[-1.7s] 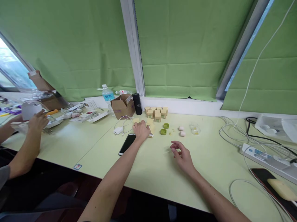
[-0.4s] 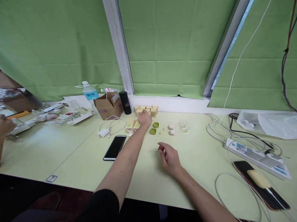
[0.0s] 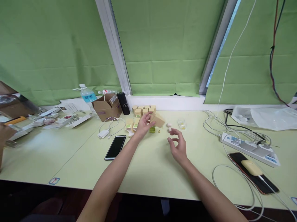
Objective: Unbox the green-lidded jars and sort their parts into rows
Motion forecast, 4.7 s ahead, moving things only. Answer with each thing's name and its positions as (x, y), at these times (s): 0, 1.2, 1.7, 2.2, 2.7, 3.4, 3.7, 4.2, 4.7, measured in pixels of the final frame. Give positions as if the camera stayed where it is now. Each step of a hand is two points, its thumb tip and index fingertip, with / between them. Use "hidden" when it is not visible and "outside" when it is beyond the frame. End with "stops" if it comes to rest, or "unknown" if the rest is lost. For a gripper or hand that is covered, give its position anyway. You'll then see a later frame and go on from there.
small yellow carton with green picture: (158, 120) (163, 141) (164, 142) (163, 142) (164, 139) (163, 141) (165, 139) (164, 138) (163, 141)
left hand: (156, 122)/(152, 113) (159, 141)/(161, 133) (158, 141)/(160, 133) (158, 141)/(160, 133) (157, 140)/(159, 132) (151, 143)/(155, 135) (150, 138)/(159, 137) (156, 140)/(157, 145) (162, 144)/(160, 139)
right hand: (169, 138)/(171, 130) (167, 138)/(162, 135) (167, 138)/(162, 134) (167, 139)/(162, 135) (163, 144)/(165, 134) (167, 145)/(161, 136) (167, 144)/(166, 133) (165, 144)/(167, 135) (161, 146)/(165, 139)

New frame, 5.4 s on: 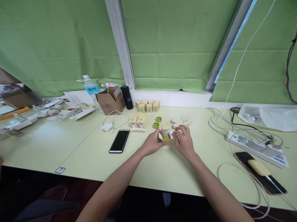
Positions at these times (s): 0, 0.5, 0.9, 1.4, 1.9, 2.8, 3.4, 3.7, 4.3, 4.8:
small yellow carton with green picture: (166, 135) (164, 135) (163, 135) (162, 134) (161, 130) (166, 124) stops
green jar lid: (166, 137) (165, 137) (166, 133) (178, 132) (173, 135) hidden hidden hidden hidden hidden
left hand: (165, 143)/(162, 137) (165, 143)/(164, 136) (163, 142)/(163, 132) (161, 139)/(159, 128) (159, 128)/(155, 122) (161, 135)/(164, 126) (164, 135)/(163, 123) (165, 135)/(163, 124) (164, 135)/(162, 124) (164, 135)/(159, 124)
right hand: (174, 135)/(170, 135) (168, 135)/(165, 138) (169, 131)/(167, 133) (181, 128)/(180, 130) (173, 131)/(173, 127) (166, 131)/(162, 125) (169, 132)/(165, 124) stops

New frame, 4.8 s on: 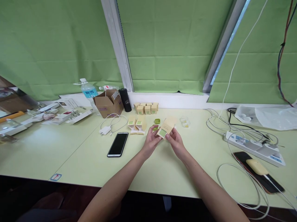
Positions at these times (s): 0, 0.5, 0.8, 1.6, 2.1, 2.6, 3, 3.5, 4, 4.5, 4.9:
small yellow carton with green picture: (167, 128) (163, 130) (167, 129) (171, 127) (171, 128) (171, 128) (171, 132) (167, 133) (140, 120) (138, 137) (138, 137)
left hand: (163, 137)/(158, 127) (162, 142)/(157, 128) (163, 145)/(160, 129) (163, 141)/(166, 133) (165, 141)/(163, 136) (166, 141)/(166, 138) (164, 136)/(160, 136) (162, 136)/(157, 142) (138, 117)/(135, 124) (131, 136)/(129, 142) (137, 137)/(134, 130)
right hand: (166, 134)/(165, 126) (163, 137)/(164, 127) (169, 131)/(167, 126) (172, 127)/(168, 125) (171, 128)/(169, 127) (170, 128)/(167, 127) (169, 129)/(169, 128) (164, 134)/(163, 133) (165, 132)/(164, 130) (163, 135)/(162, 135) (174, 129)/(172, 128)

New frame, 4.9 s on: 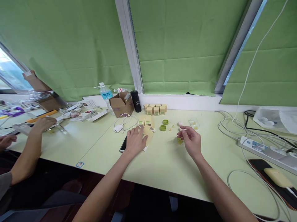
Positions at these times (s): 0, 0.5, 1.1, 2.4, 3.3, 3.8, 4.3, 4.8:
green jar lid: (180, 140) (180, 140) (181, 137) (188, 130) (191, 138) (180, 135) (175, 140) (172, 137)
clear plastic jar: (180, 143) (180, 143) (181, 141) (178, 141) (188, 135) (196, 131) stops
white egg-shaped piece: hidden hidden hidden (185, 132) (187, 143) (176, 137) (174, 138) (172, 139)
small yellow ring clip: hidden hidden hidden hidden (192, 134) (182, 135) (174, 135) hidden
left hand: (146, 136)/(143, 129) (154, 131)/(152, 123) (156, 130)/(155, 121) (179, 145)/(177, 136) unknown
right hand: (182, 129)/(180, 129) (187, 132)/(185, 130) (179, 143)/(179, 134) (191, 127)/(191, 130) (192, 134)/(192, 136) (182, 132)/(183, 136) (177, 133)/(178, 135) (173, 141)/(169, 136)

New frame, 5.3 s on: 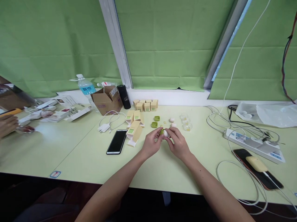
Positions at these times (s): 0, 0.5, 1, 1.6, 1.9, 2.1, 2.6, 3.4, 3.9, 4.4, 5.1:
white egg-shaped piece: (166, 134) (166, 136) (163, 135) (164, 134) (166, 133) (166, 133) (179, 126) (174, 131) (174, 131) hidden hidden
right hand: (166, 137)/(164, 129) (165, 139)/(162, 131) (164, 138)/(160, 131) (165, 136)/(162, 131) (166, 135)/(163, 131) (167, 135)/(164, 131) (177, 129)/(178, 123) (175, 134)/(174, 127) (175, 135)/(175, 127) (174, 132)/(171, 128) (169, 135)/(164, 137)

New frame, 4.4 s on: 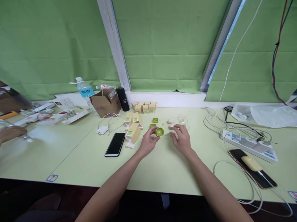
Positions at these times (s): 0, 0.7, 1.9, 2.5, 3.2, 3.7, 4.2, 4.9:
green jar lid: (160, 132) (162, 139) (154, 133) (153, 132) (153, 132) (154, 129) stops
left hand: (159, 137)/(159, 128) (162, 142)/(165, 134) (152, 138)/(153, 131) (150, 135)/(151, 131) (150, 135)/(151, 131) (153, 133)/(153, 126) (156, 131)/(154, 123) (142, 116)/(144, 108)
right hand: (172, 134)/(169, 129) (167, 136)/(163, 139) (167, 128)/(164, 130) (177, 137)/(174, 130) (176, 134)/(173, 130) (176, 135)/(174, 129) (176, 135)/(174, 128) (177, 137)/(177, 138)

